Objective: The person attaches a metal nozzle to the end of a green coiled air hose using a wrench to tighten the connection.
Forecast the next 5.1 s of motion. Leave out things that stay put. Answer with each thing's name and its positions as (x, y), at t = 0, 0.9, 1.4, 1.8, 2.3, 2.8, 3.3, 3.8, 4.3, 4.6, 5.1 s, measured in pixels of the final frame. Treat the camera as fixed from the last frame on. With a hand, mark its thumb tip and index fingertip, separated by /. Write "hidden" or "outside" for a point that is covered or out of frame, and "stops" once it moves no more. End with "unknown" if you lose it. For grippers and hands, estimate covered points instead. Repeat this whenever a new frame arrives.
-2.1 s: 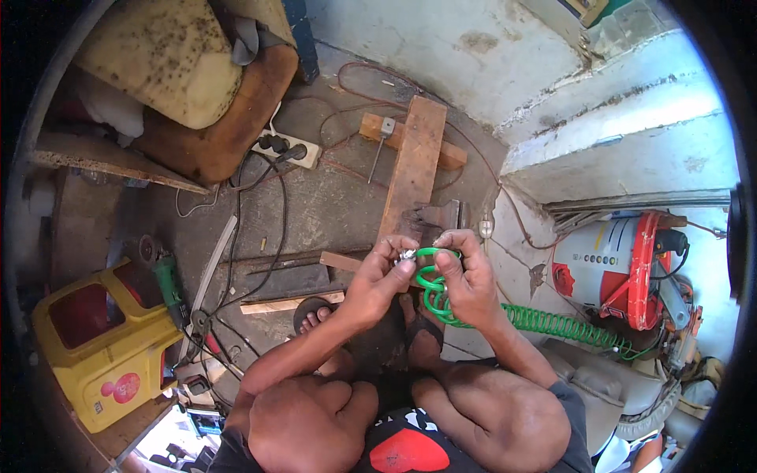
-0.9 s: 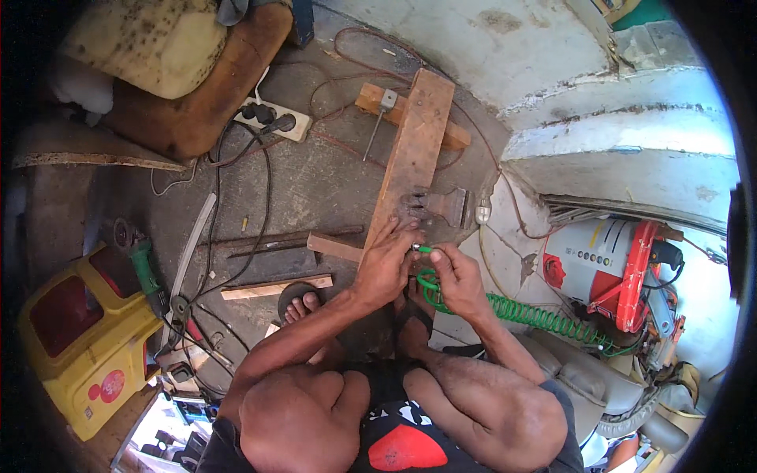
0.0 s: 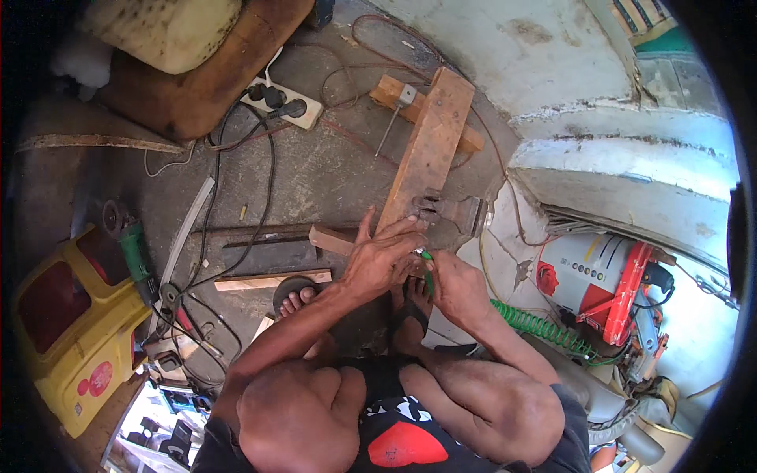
green coiled air hose: (504, 312) (500, 292) (499, 291) (505, 288) (501, 277) (508, 270) (494, 271) (503, 270) (507, 263) (495, 253) (498, 267)
metal hose nozzle: (418, 251) (423, 260) (423, 260) (424, 260) (425, 265) (424, 263) (423, 261) (424, 264) hidden hidden hidden
right hand: (427, 269)/(435, 263) (432, 291)/(439, 275) (429, 278)/(438, 269) (441, 277)/(448, 276) (437, 279)/(451, 284) (443, 273)/(451, 276) (438, 281)/(443, 281) (441, 276)/(443, 272) (447, 279)/(445, 268) (445, 282)/(447, 274) (437, 278)/(442, 276)

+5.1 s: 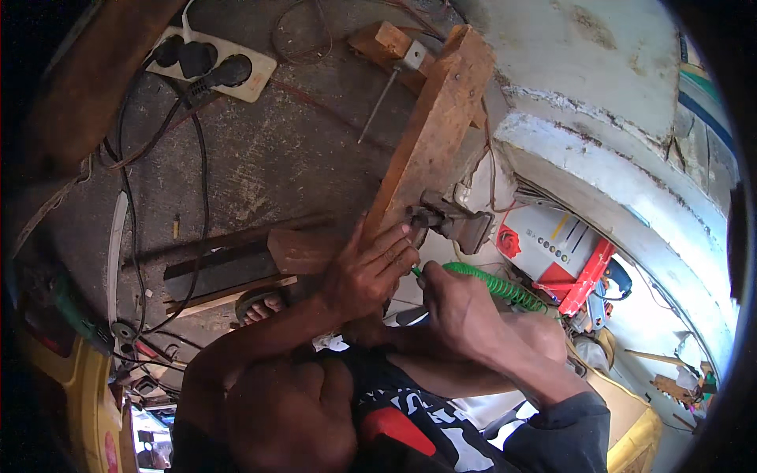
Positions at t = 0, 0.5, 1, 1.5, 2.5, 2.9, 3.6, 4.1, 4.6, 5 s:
green coiled air hose: (494, 285) (489, 272) (486, 264) (487, 265) (441, 321) (491, 338) (500, 348) (499, 350) (509, 352) (457, 334)
metal hose nozzle: hidden hidden hidden hidden (412, 290) (399, 300) (402, 308) (400, 315) (401, 305) (395, 307)
left hand: (398, 270)/(410, 255) (401, 270)/(411, 255) (402, 273)/(411, 256) (403, 272)/(412, 255) (414, 301)/(410, 292) (400, 307)/(385, 305) (398, 317)/(395, 313) (405, 329)/(387, 316) (399, 319)/(390, 308) (394, 320)/(380, 309)
right hand: (428, 289)/(433, 287) (433, 295)/(433, 280) (434, 291)/(435, 284) (431, 291)/(432, 284) (447, 292)/(440, 282) (424, 306)/(415, 302) (439, 304)/(425, 310) (435, 314)/(429, 318) (442, 319)/(433, 298) (439, 304)/(434, 285)

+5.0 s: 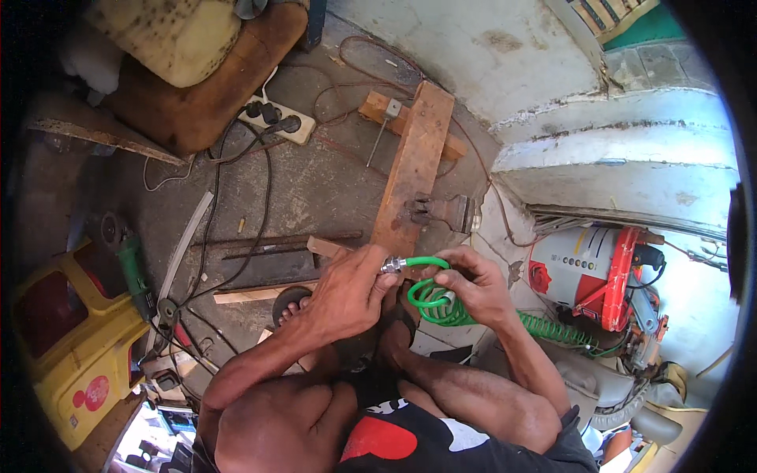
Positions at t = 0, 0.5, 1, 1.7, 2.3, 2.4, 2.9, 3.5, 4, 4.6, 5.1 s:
green coiled air hose: (464, 312) (459, 311) (465, 320) (471, 319) (471, 323) (469, 323) (523, 319) (525, 321) (525, 326) (525, 330) (432, 315)
metal hose nozzle: (392, 265) (384, 256) (379, 262) (378, 261) (396, 278) (398, 276) (403, 275) (403, 274) (404, 274) (403, 278) (413, 285)
left hand: (392, 277)/(380, 268) (382, 261)/(380, 265) (386, 269)/(378, 267) (383, 269)/(375, 264) (395, 287)/(384, 278) (400, 287)/(386, 277) (401, 288)/(387, 276) (393, 286)/(388, 272) (395, 287)/(388, 275) (396, 290)/(389, 278) (402, 301)/(397, 285)
right hand: (438, 277)/(433, 263) (436, 266)/(434, 248) (432, 279)/(424, 261) (437, 269)/(427, 253) (425, 283)/(417, 262) (425, 283)/(421, 261) (422, 281)/(420, 267) (419, 285)/(420, 267) (416, 278)/(418, 268) (417, 283)/(419, 270) (423, 291)/(426, 283)

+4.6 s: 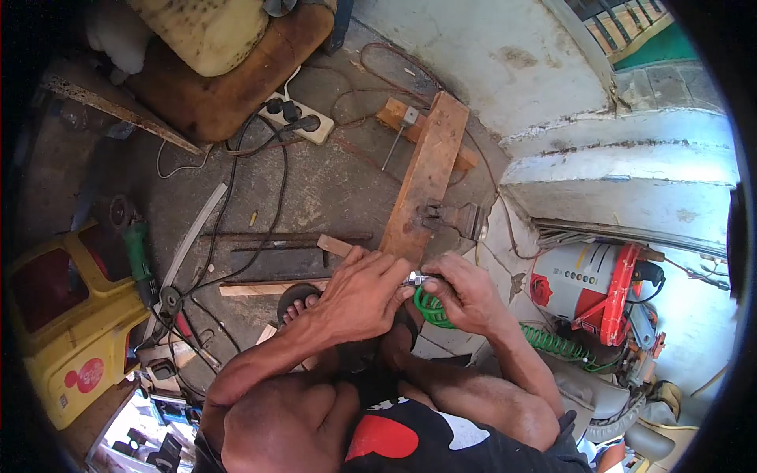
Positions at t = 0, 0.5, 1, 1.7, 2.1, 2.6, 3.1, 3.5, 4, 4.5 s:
green coiled air hose: (528, 335) (438, 317) (439, 316) (446, 332) (411, 320) (360, 326) (353, 332) (361, 304) (341, 320) (335, 314)
metal hose nozzle: (413, 279) (421, 288) (436, 280) (426, 272) (377, 261) (286, 291) (293, 295) (284, 236) (274, 255) (260, 241)
steel wrench: hidden hidden hidden hidden (256, 454) (256, 454) (256, 454) (256, 454) (276, 451) (254, 326)
left hand: (405, 291)/(398, 278) (410, 302)/(406, 287) (425, 298)/(415, 283) (422, 291)/(414, 277) (375, 282)/(368, 262) (290, 320)/(274, 314) (292, 319)/(276, 308) (232, 431)/(230, 432) (268, 452)/(271, 453) (260, 349)/(255, 344)
right hand: (426, 285)/(428, 272) (430, 293)/(434, 286) (442, 281)/(442, 282) (436, 270)/(437, 269) (382, 257)/(384, 251) (289, 280)/(304, 282) (289, 290)/(301, 295) (296, 228)/(301, 238) (285, 247)/(291, 251) (277, 246)/(280, 248)

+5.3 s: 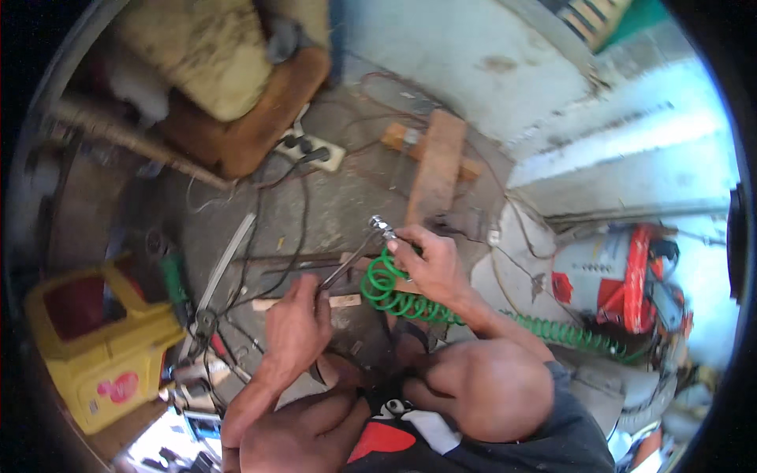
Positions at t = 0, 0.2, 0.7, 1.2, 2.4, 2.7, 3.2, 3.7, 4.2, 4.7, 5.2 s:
green coiled air hose: (440, 311) (521, 329) (548, 279) (551, 272) (550, 243) (547, 257) (543, 271) (540, 277) (552, 263) (547, 309) (541, 293)
metal hose nozzle: (381, 227) (447, 229) (487, 214) (480, 209) (470, 203) (475, 205) (473, 207) (472, 208) (470, 208) (474, 216) (480, 228)
steel wrench: (341, 270) (379, 251) (475, 170) (479, 167) (482, 169) (489, 173) (488, 172) (485, 171) (487, 171) (494, 184) (505, 207)
left hand: (325, 297)/(318, 288) (353, 279)/(331, 275) (473, 198)/(457, 201) (481, 197)/(470, 201) (475, 196)/(463, 195) (479, 196)/(468, 202) (478, 197)/(469, 200) (475, 199)/(465, 202) (473, 200)/(466, 201) (476, 211)/(472, 206) (478, 236)/(480, 227)
right hand: (397, 243)/(399, 237) (452, 250)/(448, 243) (480, 239)/(493, 229) (484, 243)/(493, 221) (499, 204)/(488, 204) (502, 230)/(489, 229) (453, 244)/(454, 237) (470, 252)/(456, 262) (506, 218)/(496, 235) (491, 265)/(487, 284) (482, 277)/(483, 268)

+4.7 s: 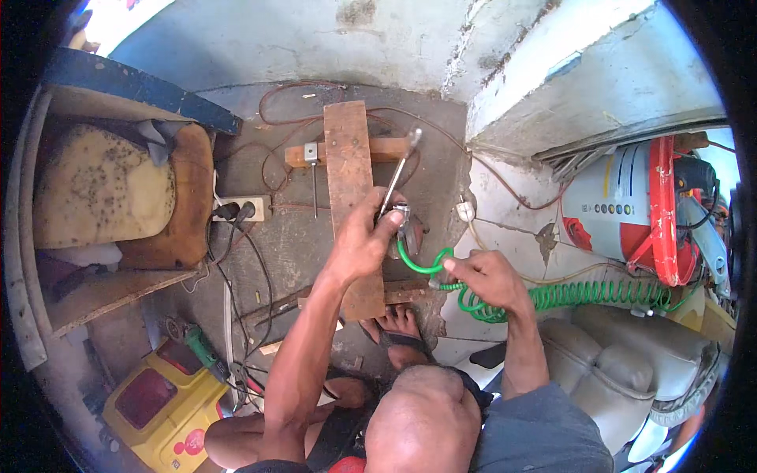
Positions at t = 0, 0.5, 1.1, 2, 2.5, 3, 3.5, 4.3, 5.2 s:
green coiled air hose: (538, 297) (529, 273) (538, 262) (538, 278) (528, 286) (528, 275) (529, 282) (525, 278) (534, 273)
metal hose nozzle: (401, 216) (409, 232) (407, 239) (413, 246) (410, 259) (405, 248) (415, 251) (401, 240) (402, 213)
steel wrench: (396, 177) (411, 207) (410, 214) (418, 219) (426, 229) (404, 226) (422, 226) (401, 218) (395, 172)
left hand: (398, 213)/(398, 203) (407, 244)/(410, 229) (406, 248)/(406, 230) (405, 255)/(405, 237) (406, 259)/(405, 244) (406, 255)/(404, 239) (408, 259)/(406, 242) (396, 246)/(394, 232) (401, 204)/(393, 202)
right hand: (445, 265)/(457, 280) (441, 280)/(446, 264) (414, 200)/(418, 221) (428, 223)/(424, 237) (430, 266)/(420, 284) (449, 224)/(425, 258) (427, 264)/(421, 269) (438, 204)/(421, 206) (417, 239)/(408, 223)

